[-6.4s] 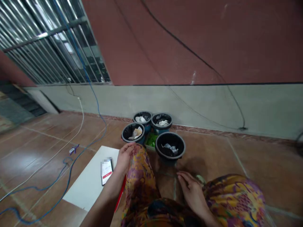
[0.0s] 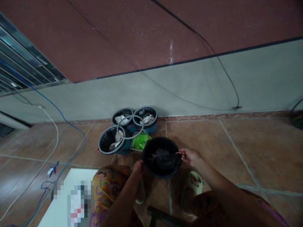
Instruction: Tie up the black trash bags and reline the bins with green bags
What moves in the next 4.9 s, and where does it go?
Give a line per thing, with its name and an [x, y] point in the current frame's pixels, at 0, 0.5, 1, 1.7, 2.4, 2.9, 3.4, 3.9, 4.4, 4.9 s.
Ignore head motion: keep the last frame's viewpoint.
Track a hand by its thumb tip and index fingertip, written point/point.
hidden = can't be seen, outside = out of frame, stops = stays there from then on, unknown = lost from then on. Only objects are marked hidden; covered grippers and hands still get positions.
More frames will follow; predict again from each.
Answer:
black trash bag with red drawstring: [162, 156] [161, 155] [158, 155] [160, 154] [159, 152] [157, 154] [158, 157] [159, 157] [154, 158] [156, 157]
right hand: [180, 151]/[179, 152] [173, 142]/[172, 144] [161, 147]/[161, 150] unknown

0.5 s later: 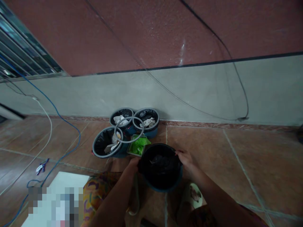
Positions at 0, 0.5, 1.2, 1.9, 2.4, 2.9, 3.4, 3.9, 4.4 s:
black trash bag with red drawstring: [160, 165] [158, 165] [161, 167] [160, 166] [158, 167] [158, 170] [159, 169] [154, 171] [156, 170]
right hand: [175, 151]/[174, 154] [162, 158]/[162, 161] unknown

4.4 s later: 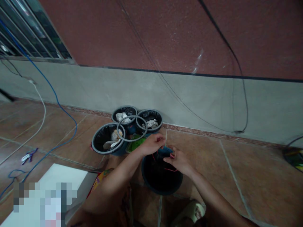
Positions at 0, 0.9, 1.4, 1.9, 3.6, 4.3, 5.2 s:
left hand: [166, 142]/[167, 143] [172, 159]/[173, 161] [167, 151]/[168, 157] [181, 170]/[180, 176] [171, 154]/[173, 156] [168, 156]/[166, 160] [171, 160]/[170, 159]
right hand: [164, 160]/[164, 151] [178, 140]/[174, 143] [186, 148]/[180, 146] [177, 141]/[175, 138] [172, 160]/[171, 158] [178, 158]/[176, 161] [168, 153]/[170, 159]

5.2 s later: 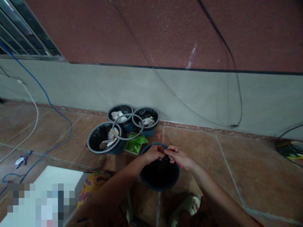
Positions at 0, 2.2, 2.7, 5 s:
left hand: [167, 156]/[166, 155] [163, 153]/[164, 153] [163, 159]/[160, 161] [160, 157]/[159, 150]
right hand: [164, 150]/[166, 155] [164, 156]/[163, 158] [174, 156]/[172, 158] unknown

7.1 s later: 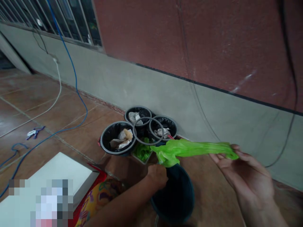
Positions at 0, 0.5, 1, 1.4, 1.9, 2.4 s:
green trash bag: [189, 150] [241, 167] [191, 170] [189, 187] outside [186, 185]
left hand: [168, 179]/[164, 173] [185, 170]/[189, 169] [184, 180]/[187, 187] [182, 216]/[180, 213] [177, 148]/[161, 89] [153, 169]/[154, 161]
right hand: [238, 152]/[239, 149] outside [237, 217]/[236, 187] outside/[269, 212] unknown

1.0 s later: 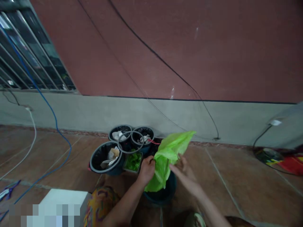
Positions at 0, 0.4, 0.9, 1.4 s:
green trash bag: [167, 158] [168, 171] [213, 136] [164, 170]
left hand: [153, 162]/[156, 165] [153, 181]/[153, 180] [115, 133]/[105, 119] [129, 160]/[130, 155]
right hand: [173, 163]/[178, 151] [195, 159]/[191, 156] unknown

